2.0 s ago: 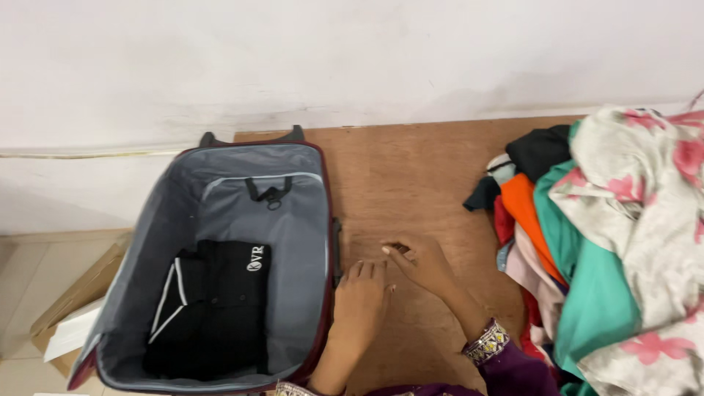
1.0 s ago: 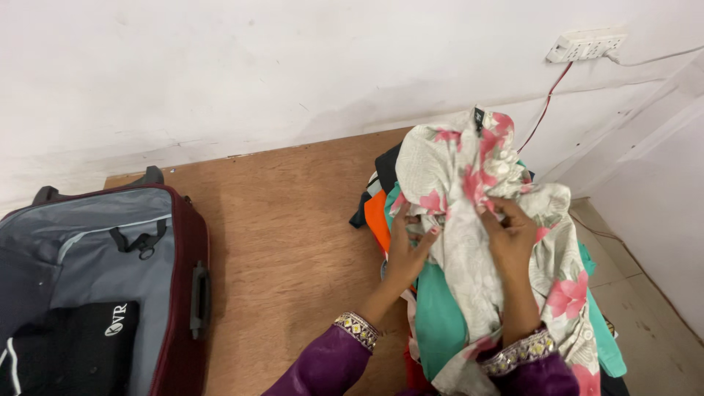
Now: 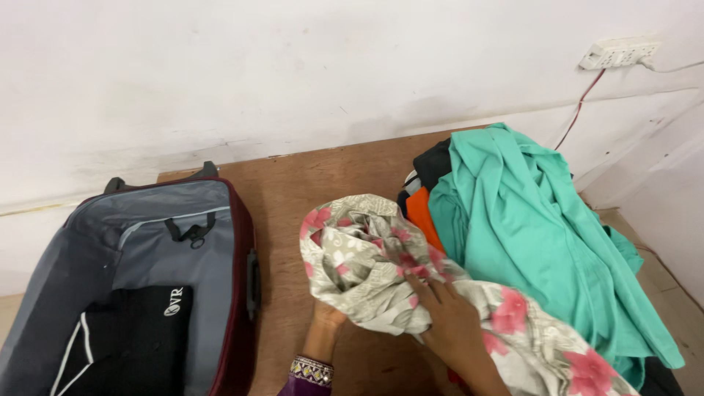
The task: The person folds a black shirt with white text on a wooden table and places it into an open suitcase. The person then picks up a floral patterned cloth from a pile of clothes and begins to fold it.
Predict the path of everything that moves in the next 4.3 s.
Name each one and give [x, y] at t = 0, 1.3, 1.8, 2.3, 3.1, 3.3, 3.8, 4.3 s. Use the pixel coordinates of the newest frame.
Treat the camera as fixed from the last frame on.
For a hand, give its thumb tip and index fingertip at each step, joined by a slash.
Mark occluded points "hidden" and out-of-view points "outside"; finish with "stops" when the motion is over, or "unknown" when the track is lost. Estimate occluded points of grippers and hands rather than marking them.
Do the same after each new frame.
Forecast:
white shirt with pink floral pattern: [407, 280] [332, 276] [333, 291] [332, 301] [340, 311] [341, 313] [341, 311] [360, 276]
left hand: [328, 260]/[350, 248] [340, 312]/[331, 284] [326, 362]/[328, 341] [307, 308]/[295, 286] [294, 299]/[289, 291] [256, 288]/[251, 284] [240, 292]/[254, 286] [250, 315]/[215, 300]
right hand: [421, 323]/[409, 269] [360, 331]/[365, 301] [364, 365]/[362, 341] [365, 274]/[370, 266] [381, 285]/[385, 274] [409, 266]/[411, 264] [439, 265]/[435, 249] [427, 260]/[450, 257]

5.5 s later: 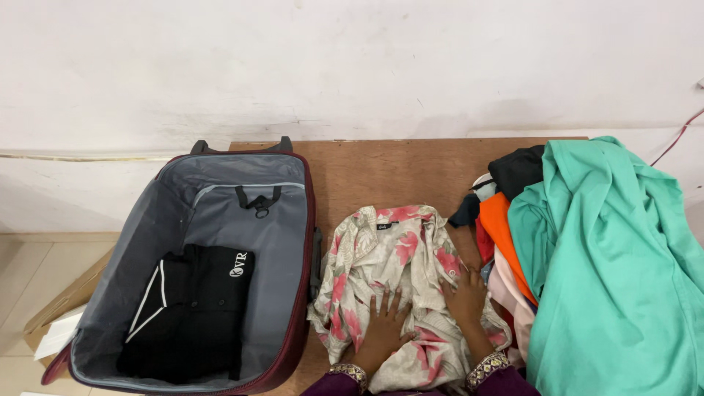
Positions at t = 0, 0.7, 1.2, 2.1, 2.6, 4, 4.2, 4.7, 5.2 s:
white shirt with pink floral pattern: [398, 286] [399, 298] [398, 302] [396, 302] stops
left hand: [418, 333]/[412, 297] [384, 290]/[380, 291] [380, 291]/[383, 293] [399, 307]/[402, 311] [371, 289]/[386, 285] [368, 280]/[382, 279] [353, 273]/[371, 269] [383, 283]/[397, 283] [382, 284]/[401, 287]
right hand: [441, 279]/[461, 261] [380, 344]/[377, 329] [418, 309]/[420, 300] [422, 313]/[424, 304] [416, 306]/[410, 289] [433, 312]/[427, 307] [417, 330]/[411, 331] [407, 307]/[412, 302] [429, 290]/[417, 299]

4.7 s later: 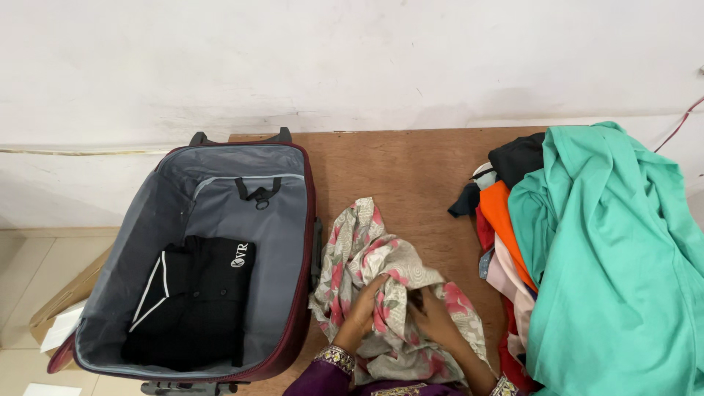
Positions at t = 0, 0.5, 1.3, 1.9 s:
left hand: [384, 275]/[398, 275] [383, 276]/[401, 278] [411, 299]/[405, 304] [358, 273]/[353, 254]
right hand: [408, 298]/[412, 293] [430, 281]/[417, 290] [414, 287]/[427, 254] [481, 261]/[482, 245]

